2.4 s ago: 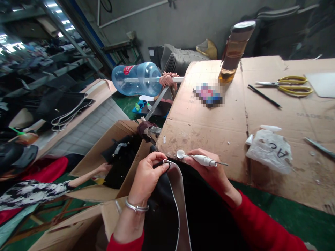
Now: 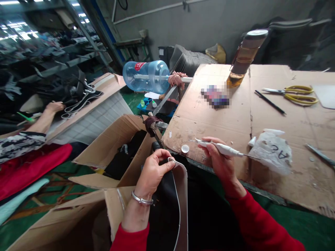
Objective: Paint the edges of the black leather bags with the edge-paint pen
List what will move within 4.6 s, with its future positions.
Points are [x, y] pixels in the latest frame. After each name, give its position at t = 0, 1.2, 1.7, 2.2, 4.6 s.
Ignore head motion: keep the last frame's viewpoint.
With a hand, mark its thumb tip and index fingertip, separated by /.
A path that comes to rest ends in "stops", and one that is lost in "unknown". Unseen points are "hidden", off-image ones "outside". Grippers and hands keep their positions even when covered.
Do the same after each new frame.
white edge-paint pen: [225, 149] [206, 150] [140, 182] [94, 204] [98, 198]
black leather bag with beige lining: [173, 204] [94, 144] [125, 163] stops
left hand: [177, 163]/[170, 159] [61, 161]/[46, 158] outside outside outside

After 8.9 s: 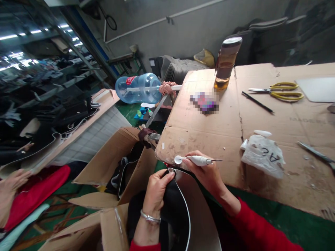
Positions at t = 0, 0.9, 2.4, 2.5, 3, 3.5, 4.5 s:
white edge-paint pen: [199, 160] [208, 158] [200, 161] [200, 161] [197, 163] [205, 159] [201, 176]
black leather bag with beige lining: [177, 213] [181, 215] [180, 219] [181, 219] [179, 218] [179, 220] [177, 230]
left hand: [177, 173]/[176, 172] [183, 175]/[183, 172] [183, 177]/[183, 178] [182, 177]/[181, 178] [178, 175]/[177, 175] [179, 177]/[177, 177] [171, 178]/[168, 177]
right hand: [186, 160]/[185, 161] [191, 158]/[191, 163] [186, 161]/[186, 161] [185, 162]/[185, 162] [184, 163]/[185, 164] [190, 163]/[191, 170] [184, 183]/[181, 177]

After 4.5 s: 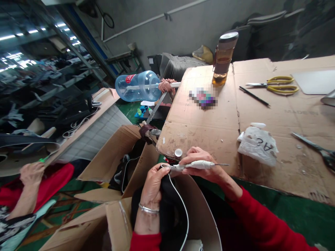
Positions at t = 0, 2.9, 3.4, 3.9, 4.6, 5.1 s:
white edge-paint pen: [199, 165] [135, 206] [141, 207] [152, 205] [156, 203] [168, 193]
black leather bag with beige lining: [178, 213] outside outside outside outside outside
right hand: [183, 171]/[181, 167] [124, 219]/[125, 203] [124, 222]/[134, 204] [137, 221]/[142, 204] [137, 210]/[145, 199] [149, 204]/[159, 191]

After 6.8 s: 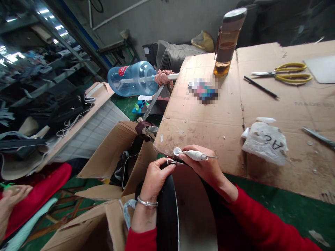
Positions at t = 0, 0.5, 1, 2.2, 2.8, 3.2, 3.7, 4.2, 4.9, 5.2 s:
white edge-paint pen: [195, 155] [204, 149] [205, 153] [200, 151] [197, 155] [206, 152] [205, 153] [205, 153] [202, 150] [214, 147]
black leather bag with beige lining: [183, 208] [184, 212] [185, 218] [180, 215] [181, 214] [180, 217] [185, 220] [187, 222] [191, 224] [192, 228]
left hand: [176, 165]/[176, 164] [179, 166]/[180, 165] [181, 170]/[182, 166] [174, 166]/[176, 164] [174, 165]/[172, 159] [173, 166]/[167, 160] [176, 167]/[170, 161] [177, 167]/[171, 161] [178, 165]/[172, 164] [177, 167]/[170, 166]
right hand: [182, 156]/[183, 155] [188, 151]/[188, 154] [188, 157]/[189, 159] [186, 153]/[186, 153] [183, 156]/[185, 158] [188, 155]/[188, 157] [189, 160]/[188, 162] [189, 159]/[188, 161] [189, 157]/[189, 162] [198, 148]/[196, 152]

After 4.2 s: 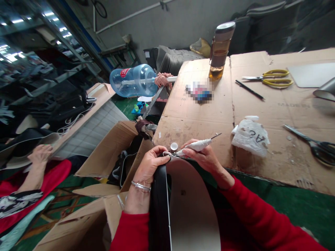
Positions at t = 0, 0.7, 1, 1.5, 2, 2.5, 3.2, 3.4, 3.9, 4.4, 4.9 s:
white edge-paint pen: [198, 146] [195, 142] [205, 139] [206, 141] [206, 143] [204, 143] [202, 144] [196, 145] [192, 146] [202, 144] [199, 148]
black leather bag with beige lining: [180, 204] [184, 206] [184, 209] [177, 220] [171, 233] [170, 230] [172, 228] [173, 226] [172, 221] [173, 219] [179, 217]
left hand: [173, 157]/[167, 153] [174, 157]/[168, 156] [173, 158]/[166, 158] [165, 167]/[160, 158] [156, 175]/[150, 170] [156, 173]/[148, 166] [160, 172]/[151, 165] [161, 169]/[153, 164] [163, 168]/[155, 163] [165, 167]/[157, 161] [171, 165]/[164, 159]
right hand: [183, 150]/[183, 153] [183, 148]/[183, 154] [191, 140]/[189, 145] [191, 141]/[189, 141] [191, 143]/[189, 143] [189, 144]/[188, 145] [187, 146]/[187, 147] [184, 148]/[185, 149] [180, 149]/[182, 149] [186, 148]/[186, 149] [185, 154]/[184, 155]

